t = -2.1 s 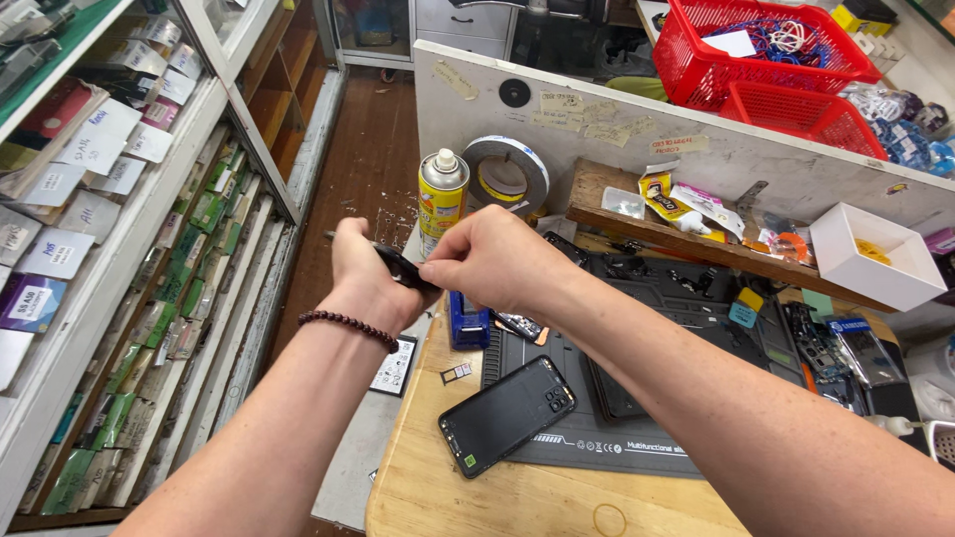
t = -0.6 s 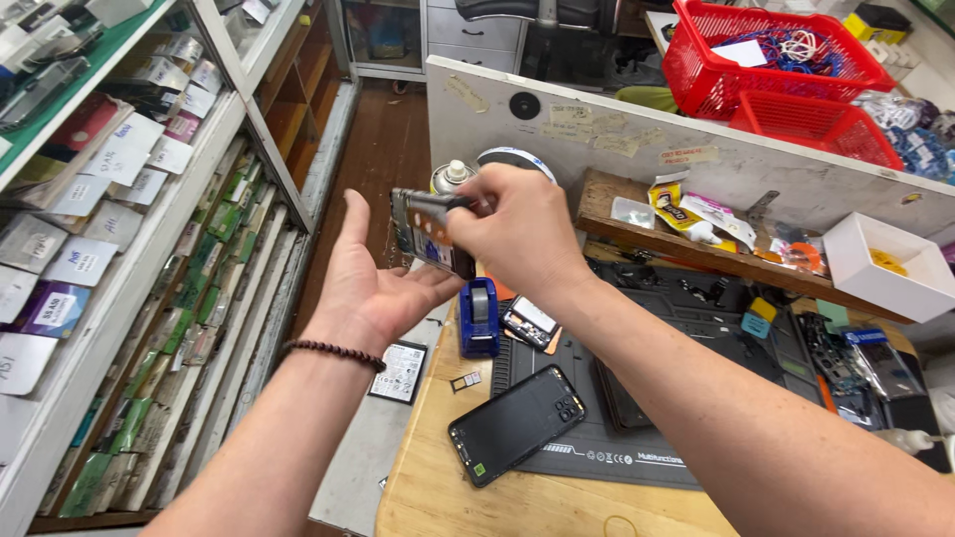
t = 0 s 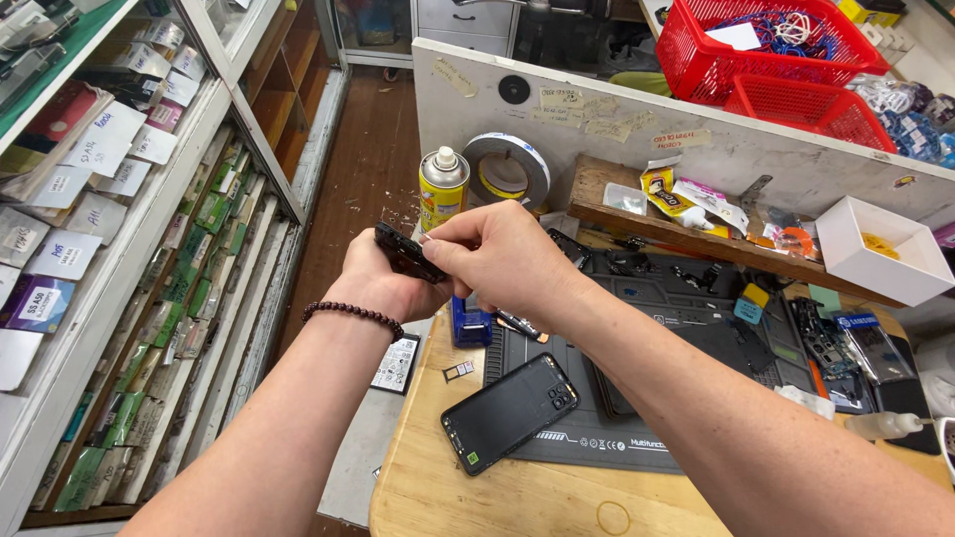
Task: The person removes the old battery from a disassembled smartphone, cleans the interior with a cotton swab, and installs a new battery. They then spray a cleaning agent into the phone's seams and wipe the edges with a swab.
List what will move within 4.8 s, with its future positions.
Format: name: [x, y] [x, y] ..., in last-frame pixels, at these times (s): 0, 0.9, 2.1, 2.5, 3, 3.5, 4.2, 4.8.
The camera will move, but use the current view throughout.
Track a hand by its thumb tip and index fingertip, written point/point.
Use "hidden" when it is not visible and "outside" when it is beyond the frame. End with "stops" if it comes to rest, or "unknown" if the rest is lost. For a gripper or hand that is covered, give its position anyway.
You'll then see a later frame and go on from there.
black smartphone with open back: [407, 254] [413, 251] [417, 252] [403, 242] [419, 249] [408, 237] [410, 227] [399, 231]
white and teal toothbrush: hidden hidden hidden hidden [638, 359] [600, 314] [489, 175] [411, 173]
left hand: [398, 231]/[446, 225] [397, 218]/[445, 217] [404, 214]/[445, 219] [390, 194]/[400, 211] [399, 208]/[418, 221] [384, 202]/[419, 220] [381, 201]/[419, 208] [372, 209]/[410, 191]
right hand: [429, 249]/[421, 259] [436, 255]/[440, 261] [438, 258]/[440, 267] [440, 268]/[447, 276] [655, 334]/[660, 328] [604, 320]/[609, 317] [479, 179]/[467, 156] [451, 210]/[415, 154]

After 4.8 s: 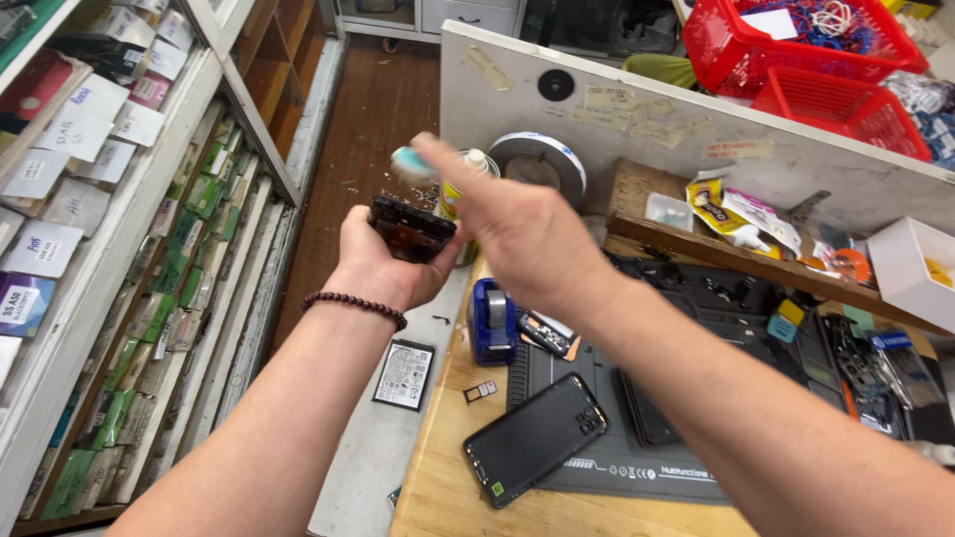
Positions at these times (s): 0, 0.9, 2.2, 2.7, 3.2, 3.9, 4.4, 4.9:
black smartphone with open back: [410, 230] [418, 207] [412, 234] [405, 250] [412, 242] [407, 228] [400, 211] [401, 215]
white and teal toothbrush: [433, 175] [505, 169] [478, 186] [441, 221] [532, 213] [511, 157] [498, 175] [493, 170]
left hand: [381, 205]/[423, 186] [397, 197]/[431, 171] [385, 228]/[418, 199] [379, 246]/[412, 217] [397, 238]/[426, 212] [368, 227]/[407, 198] [370, 218]/[409, 189] [374, 215]/[412, 186]
right hand: [476, 217]/[439, 154] [520, 202]/[508, 129] [503, 232]/[472, 181] [486, 253]/[445, 207] [531, 231]/[522, 181] [510, 160]/[502, 125] [497, 183]/[477, 147] [488, 171]/[474, 134]

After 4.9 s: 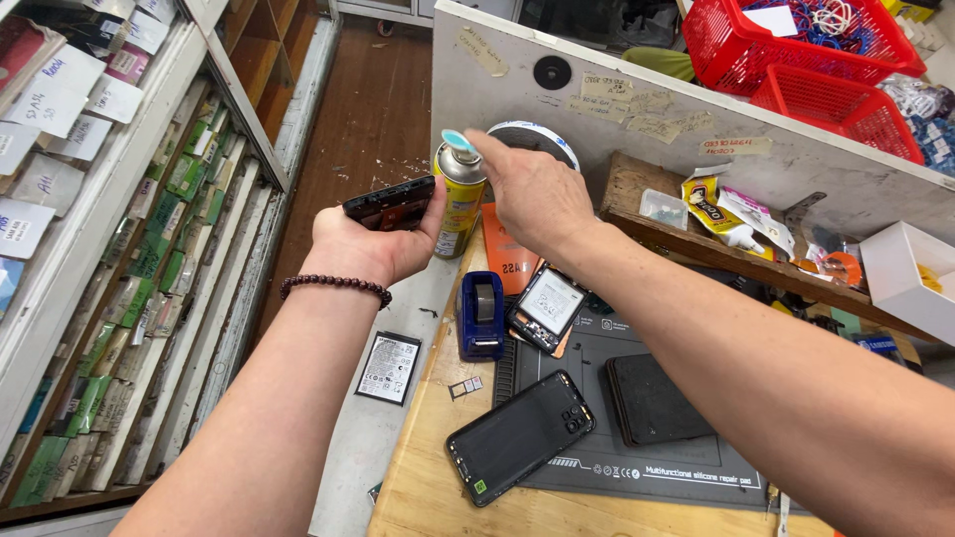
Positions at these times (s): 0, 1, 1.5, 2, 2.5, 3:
black smartphone with open back: [389, 204] [384, 225] [537, 260] [600, 267] [609, 267] [539, 272]
white and teal toothbrush: [485, 161] [588, 253] hidden hidden hidden hidden
left hand: [361, 203]/[401, 175] [333, 176]/[392, 199] [520, 199]/[565, 250] [567, 191]/[659, 237] [582, 199]/[660, 251] [512, 258]/[521, 246]
right hand: [480, 162]/[467, 122] [582, 265]/[578, 262] [628, 330]/[635, 310] [629, 310]/[599, 320] [677, 276]/[623, 286] [574, 275]/[553, 266]

